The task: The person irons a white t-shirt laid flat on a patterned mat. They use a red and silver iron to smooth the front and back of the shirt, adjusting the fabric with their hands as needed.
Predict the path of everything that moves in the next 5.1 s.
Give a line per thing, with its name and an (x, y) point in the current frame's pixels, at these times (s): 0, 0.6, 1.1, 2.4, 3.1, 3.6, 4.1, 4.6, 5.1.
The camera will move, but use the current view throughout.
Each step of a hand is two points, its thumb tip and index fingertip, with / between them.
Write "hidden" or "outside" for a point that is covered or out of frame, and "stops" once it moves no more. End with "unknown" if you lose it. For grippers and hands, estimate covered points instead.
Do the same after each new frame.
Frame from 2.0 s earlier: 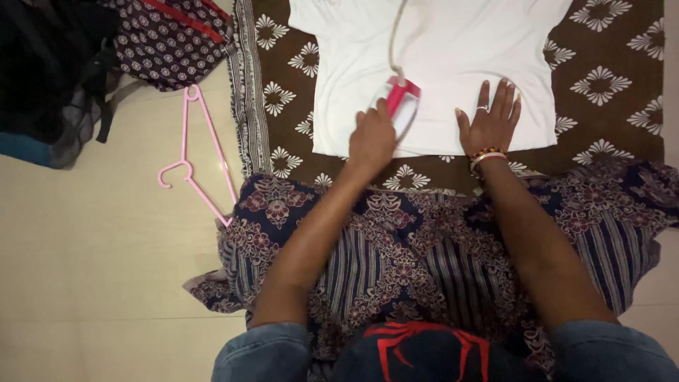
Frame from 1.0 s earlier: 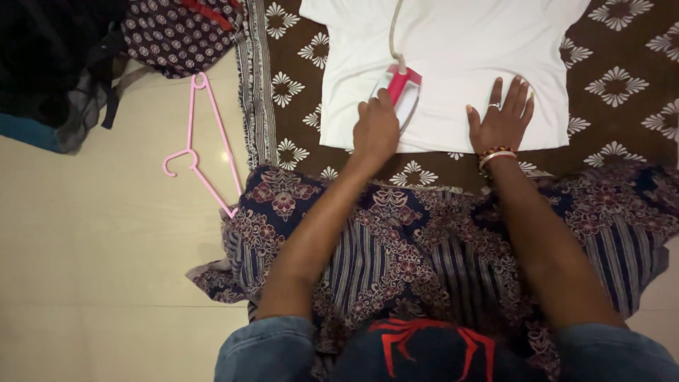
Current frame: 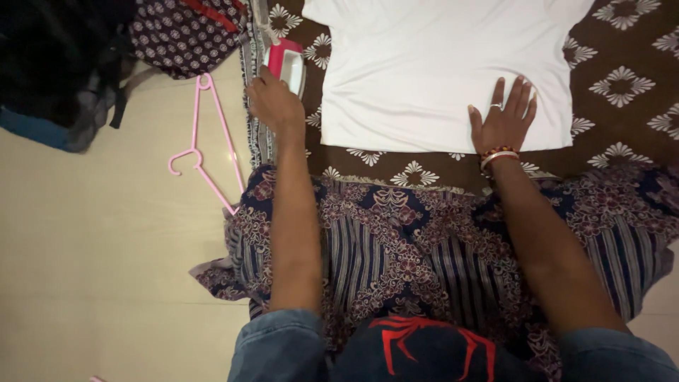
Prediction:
red and silver iron: (283, 76) (283, 87) (283, 87) (296, 91) (472, 129) (501, 70) (493, 90) (478, 33) (474, 100)
white t-shirt: (448, 55) (443, 50) (451, 54) (453, 84) stops
left hand: (280, 85)/(261, 69) (343, 125)/(310, 115) (326, 140)/(313, 130) (292, 98)/(292, 85) (432, 122)/(431, 92) (399, 152)/(380, 89) (398, 159)/(379, 89) (399, 158)/(372, 89) (395, 156)/(369, 87)
right hand: (471, 107)/(504, 80) (539, 112)/(587, 99) (579, 135)/(591, 134) (535, 107)/(538, 90) (460, 101)/(463, 127) (519, 57)/(506, 32) (494, 86)/(485, 75) (476, 19)/(478, 0) (474, 104)/(467, 85)

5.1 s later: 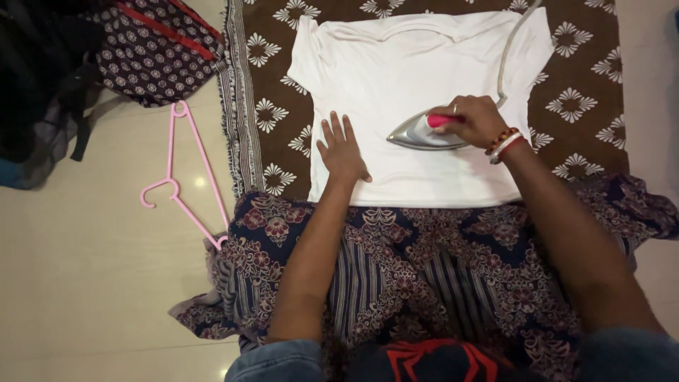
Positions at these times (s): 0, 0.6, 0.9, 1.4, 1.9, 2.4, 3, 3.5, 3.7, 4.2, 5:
red and silver iron: (438, 127) (426, 99) (420, 122) (407, 72) (412, 119) (400, 80) (394, 95) (390, 115) (387, 121) (373, 95) (354, 92)
left hand: (368, 180)/(341, 115) (369, 177)/(340, 114) (368, 178)/(340, 114) (369, 176)/(339, 113) (337, 116)/(327, 89) (325, 110)/(299, 77) (326, 160)/(328, 131) (311, 154)/(307, 150) (306, 154)/(303, 149) stops
right hand: (439, 131)/(431, 114) (423, 98)/(422, 79) (420, 118)/(414, 103) (403, 66)/(408, 47) (411, 124)/(401, 104) (390, 73)/(392, 54) (390, 93)/(386, 76) (391, 115)/(379, 101) (385, 123)/(373, 106) (367, 95)/(367, 79) (350, 88)/(340, 74)

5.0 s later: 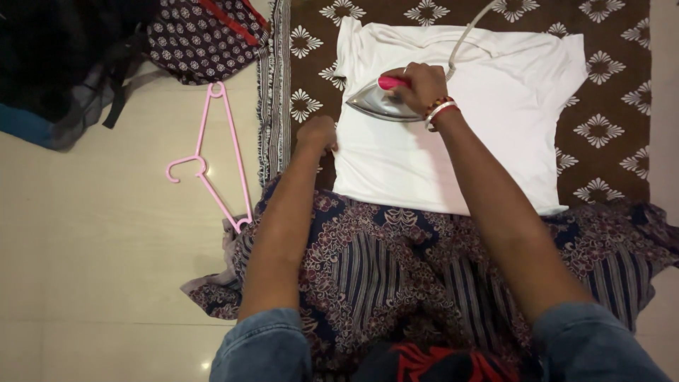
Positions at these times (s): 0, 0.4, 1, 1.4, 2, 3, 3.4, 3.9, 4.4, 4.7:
red and silver iron: (393, 97) (438, 114) (509, 125) (451, 101) (461, 94) (538, 88) (488, 154) (492, 151) (511, 142) (463, 146)
left hand: (333, 148)/(330, 146) (334, 149)/(329, 146) (334, 149)/(331, 148) (333, 152)/(329, 145) (334, 153)/(331, 143) (333, 139)/(332, 139) (417, 215)/(420, 194) (417, 216)/(419, 215) stops
right hand: (393, 90)/(386, 76) (437, 114)/(434, 95) (513, 123)/(511, 105) (454, 96)/(451, 80) (463, 108)/(457, 92) (556, 94)/(562, 76) (482, 151)/(483, 136) (491, 155)/(489, 141) (501, 142)/(502, 126) (453, 145)/(451, 130)

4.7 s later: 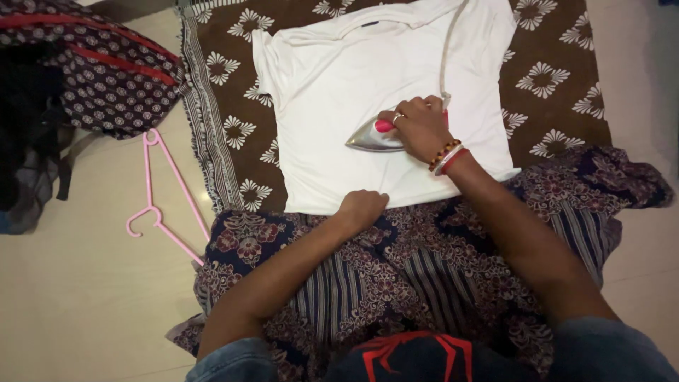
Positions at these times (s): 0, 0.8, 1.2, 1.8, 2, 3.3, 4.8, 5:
red and silver iron: (396, 129) (396, 125) (460, 95) (376, 138) (392, 127) (427, 111) (446, 101) (411, 120)
left hand: (377, 205)/(377, 203) (377, 208)/(375, 205) (377, 210)/(374, 205) (374, 212)/(377, 203) (374, 210)/(373, 203) (328, 143)/(303, 112) stops
right hand: (386, 132)/(380, 116) (389, 131)/(383, 117) (453, 101)/(460, 83) (362, 140)/(355, 128) (389, 133)/(383, 119) (417, 102)/(423, 88) (438, 86)/(450, 73) (397, 113)/(409, 110)

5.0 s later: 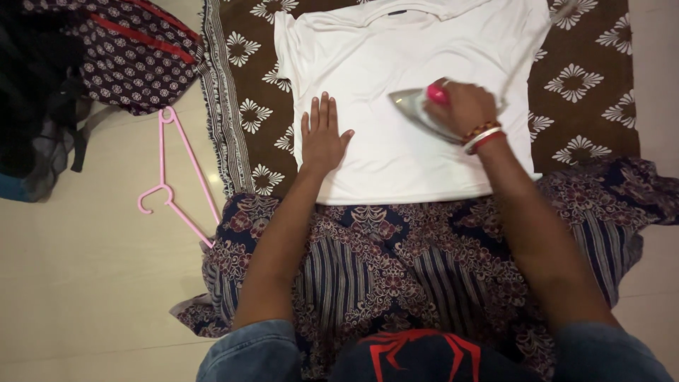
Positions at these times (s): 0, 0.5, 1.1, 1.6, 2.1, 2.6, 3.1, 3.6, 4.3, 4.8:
red and silver iron: (439, 111) (473, 94) (412, 127) (463, 99) (461, 111) (436, 112) (467, 91) (452, 119) (417, 123) (520, 90)
right hand: (426, 103)/(438, 100) (465, 75)/(481, 66) (401, 127)/(406, 113) (450, 91)/(464, 74) (454, 116)/(460, 95) (427, 118)/(429, 103) (454, 92)/(469, 76) (451, 136)/(445, 117) (408, 133)/(406, 120) (514, 92)/(529, 71)

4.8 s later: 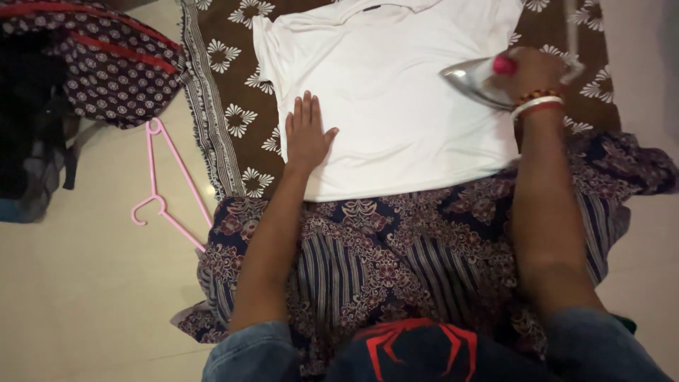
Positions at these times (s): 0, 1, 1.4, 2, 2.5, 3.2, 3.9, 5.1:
red and silver iron: (499, 81) (603, 87) stops
white t-shirt: (394, 100) (395, 106) (400, 114) (407, 153) (407, 144) (405, 135) (407, 130) (400, 132)
left hand: (336, 130)/(312, 97) (288, 126)/(286, 132) (270, 127)/(273, 130) (288, 201)/(281, 194) (324, 137)/(328, 129) (336, 125)/(336, 119) (292, 114)/(259, 97) (248, 127)/(231, 108)
right hand: (491, 83)/(504, 62) (484, 92)/(525, 69) (558, 80)/(563, 58) (540, 166)/(538, 159) (483, 105)/(475, 103) (449, 99)/(442, 99) (593, 48)/(620, 21) (543, 65)/(547, 47)

